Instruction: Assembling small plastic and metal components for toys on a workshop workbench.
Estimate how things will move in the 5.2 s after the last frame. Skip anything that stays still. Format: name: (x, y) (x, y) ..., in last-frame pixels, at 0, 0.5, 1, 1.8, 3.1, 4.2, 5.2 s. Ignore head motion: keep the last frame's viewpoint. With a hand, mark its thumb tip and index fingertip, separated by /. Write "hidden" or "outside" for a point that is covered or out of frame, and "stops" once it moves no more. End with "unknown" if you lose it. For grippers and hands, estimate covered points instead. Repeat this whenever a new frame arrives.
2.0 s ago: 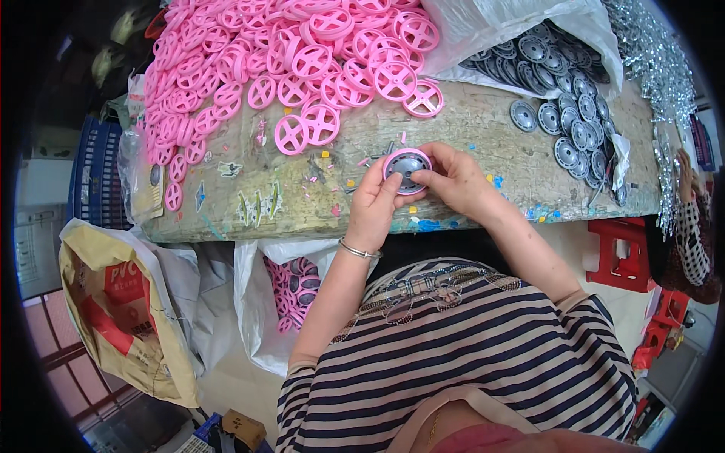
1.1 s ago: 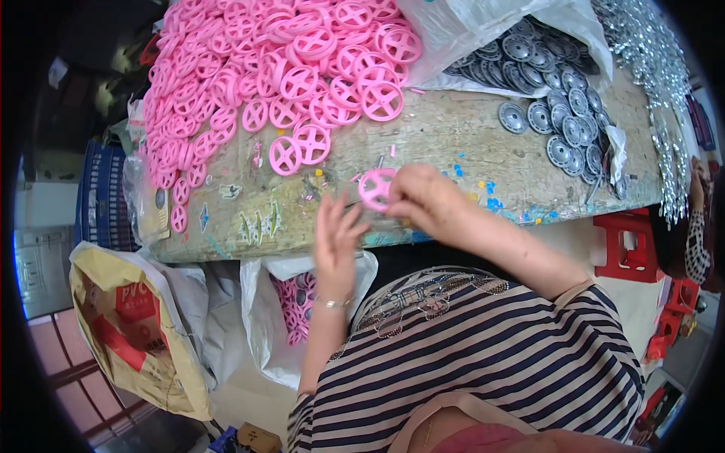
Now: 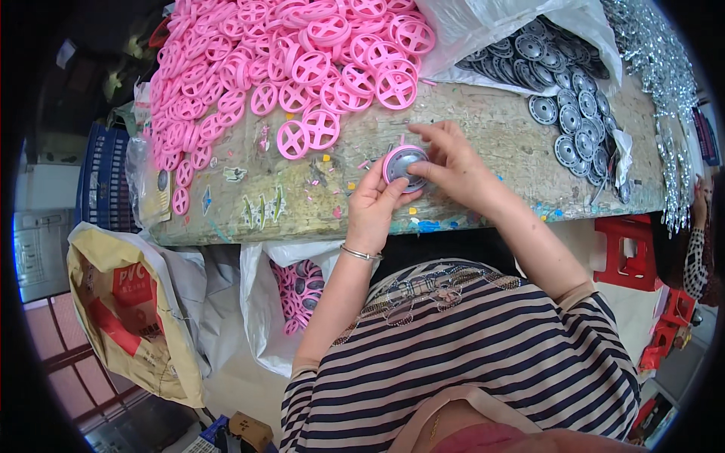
pink plastic wheel: (406, 169) (360, 202) hidden hidden hidden hidden hidden
grey hubcap disc: (407, 170) (359, 203) hidden hidden hidden hidden hidden
pink plastic wheel: (397, 88) (397, 88) (399, 85) (403, 174) (304, 256) hidden hidden
grey hubcap disc: (570, 119) (570, 119) (570, 119) (567, 116) (306, 257) hidden hidden
pink plastic wheel: (321, 128) (321, 128) (321, 128) (321, 128) (321, 128) (377, 188) (364, 178)
left hand: (402, 179)/(397, 151) (342, 201)/(346, 184) (272, 267)/(263, 259) (384, 172)/(395, 162) (296, 253)/(292, 241) (364, 180)/(368, 164) (350, 176)/(352, 157)
right hand: (417, 162)/(411, 135) (399, 134)/(404, 103) (396, 102)/(402, 67) (568, 117)/(579, 104) (360, 163)/(354, 145) (569, 51)/(578, 45) (502, 63)/(508, 45)

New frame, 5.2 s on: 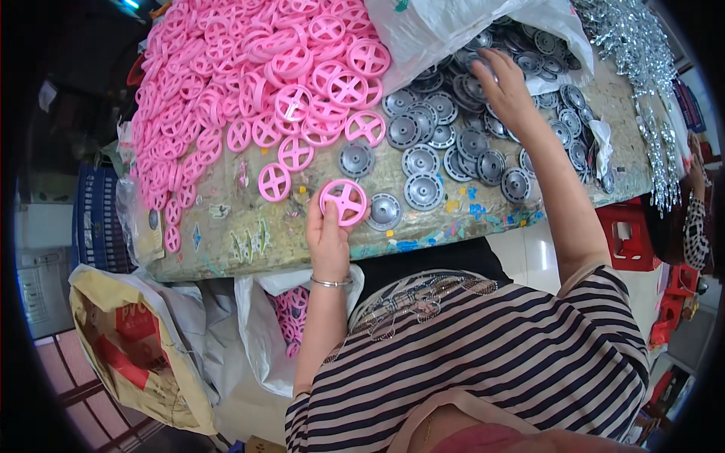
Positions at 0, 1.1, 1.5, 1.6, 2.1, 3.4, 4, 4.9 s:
grey hubcap disc: hidden (355, 120) (343, 193) (345, 195) (351, 205) hidden hidden hidden
pink plastic wheel: (365, 128) (365, 128) (365, 128) (365, 128) (365, 128) (340, 193) (357, 202) (282, 322)
grey hubcap disc: (384, 212) (384, 212) (384, 212) (384, 212) (384, 212) (388, 194) (359, 201) (288, 320)
left hand: (330, 202)/(331, 182) (325, 201)/(328, 181) (339, 203)/(333, 180) (341, 204)/(335, 179) (335, 212)/(334, 190) (334, 189)/(343, 182) (346, 205)/(347, 181) (264, 313)/(258, 306)
right hand: (472, 72)/(477, 52) (361, 134)/(356, 116) (356, 191)/(345, 172) (352, 185)/(344, 162) (354, 188)/(353, 179) (389, 205)/(384, 176) (363, 201)/(357, 180) (358, 101)/(353, 86)

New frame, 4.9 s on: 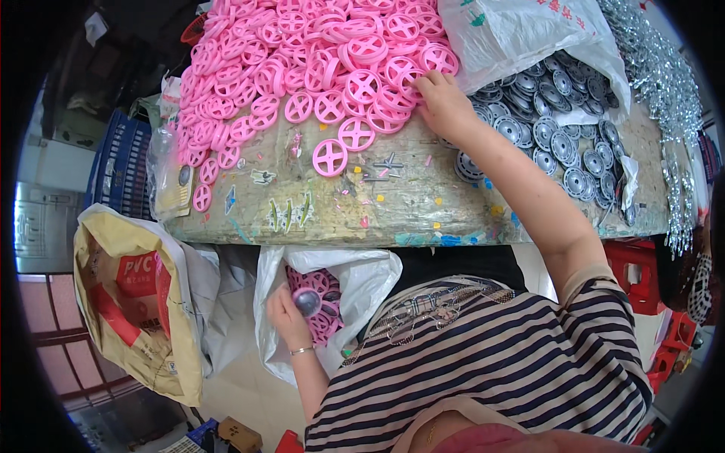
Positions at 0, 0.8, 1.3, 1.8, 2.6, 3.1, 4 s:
pink plastic wheel: (417, 87) (409, 190) (410, 190) (409, 192) (304, 282) hidden hidden
grey hubcap disc: (470, 165) (469, 162) (475, 139) (410, 193) (305, 282) hidden hidden
pink plastic wheel: hidden (431, 99) (431, 99) (431, 99) (430, 99) (399, 197) (414, 189)
grey hubcap disc: hidden hidden (461, 170) (461, 170) (461, 170) (461, 170) (415, 191)
left hand: (284, 291)/(279, 283) (395, 193)/(402, 178) (397, 194)/(403, 177) (407, 200)/(406, 175) (292, 282)/(292, 271) (387, 208)/(389, 189) (410, 200)/(406, 177)
right hand: (419, 101)/(416, 86) (465, 183)/(467, 153) (473, 156)/(471, 138) (418, 180)/(417, 160) (431, 109)/(433, 94) (414, 212)/(417, 197) (422, 188)/(418, 163)

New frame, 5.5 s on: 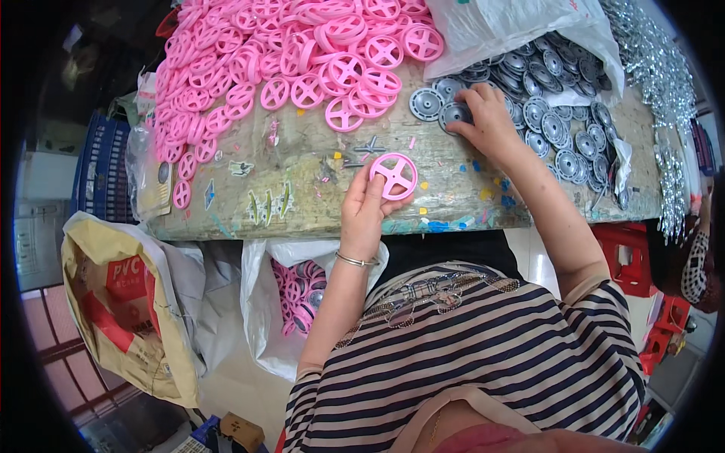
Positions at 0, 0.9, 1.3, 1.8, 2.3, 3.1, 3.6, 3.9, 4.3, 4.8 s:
pink plastic wheel: (393, 177) (390, 182) (297, 271) hidden hidden hidden hidden hidden hidden hidden
grey hubcap disc: (455, 117) (389, 186) (297, 273) hidden hidden hidden hidden hidden hidden hidden
pink plastic wheel: (381, 83) (381, 83) (381, 83) (381, 83) (386, 77) (380, 169) (376, 166) (385, 168) (377, 185) (316, 298)
grey hubcap disc: (426, 104) (426, 104) (426, 104) (426, 104) (423, 105) (418, 106) (392, 134) (387, 169) (378, 186) (317, 298)
pink plastic wheel: (383, 52) (383, 52) (383, 52) (383, 52) (383, 52) (383, 52) (383, 52) (383, 52) (383, 52) (390, 70)
small grey plastic sprues: (370, 147) (370, 147) (359, 161) hidden hidden hidden hidden hidden hidden hidden
left hand: (376, 177)/(380, 159) (381, 187)/(383, 164) (282, 273)/(283, 260) (299, 289)/(292, 288) (373, 198)/(342, 172) (368, 164)/(370, 148) (370, 170)/(371, 154) (378, 176)/(378, 153) (358, 191)/(361, 173) (264, 276)/(262, 272)
right hand: (453, 122)/(461, 94) (396, 184)/(395, 171) (362, 168)/(354, 142) (473, 177)/(453, 161) (393, 88)/(389, 75) (413, 137)/(407, 113) (400, 130)/(392, 113) (397, 156)/(387, 137) (387, 153)/(385, 144) (392, 72)/(395, 69)

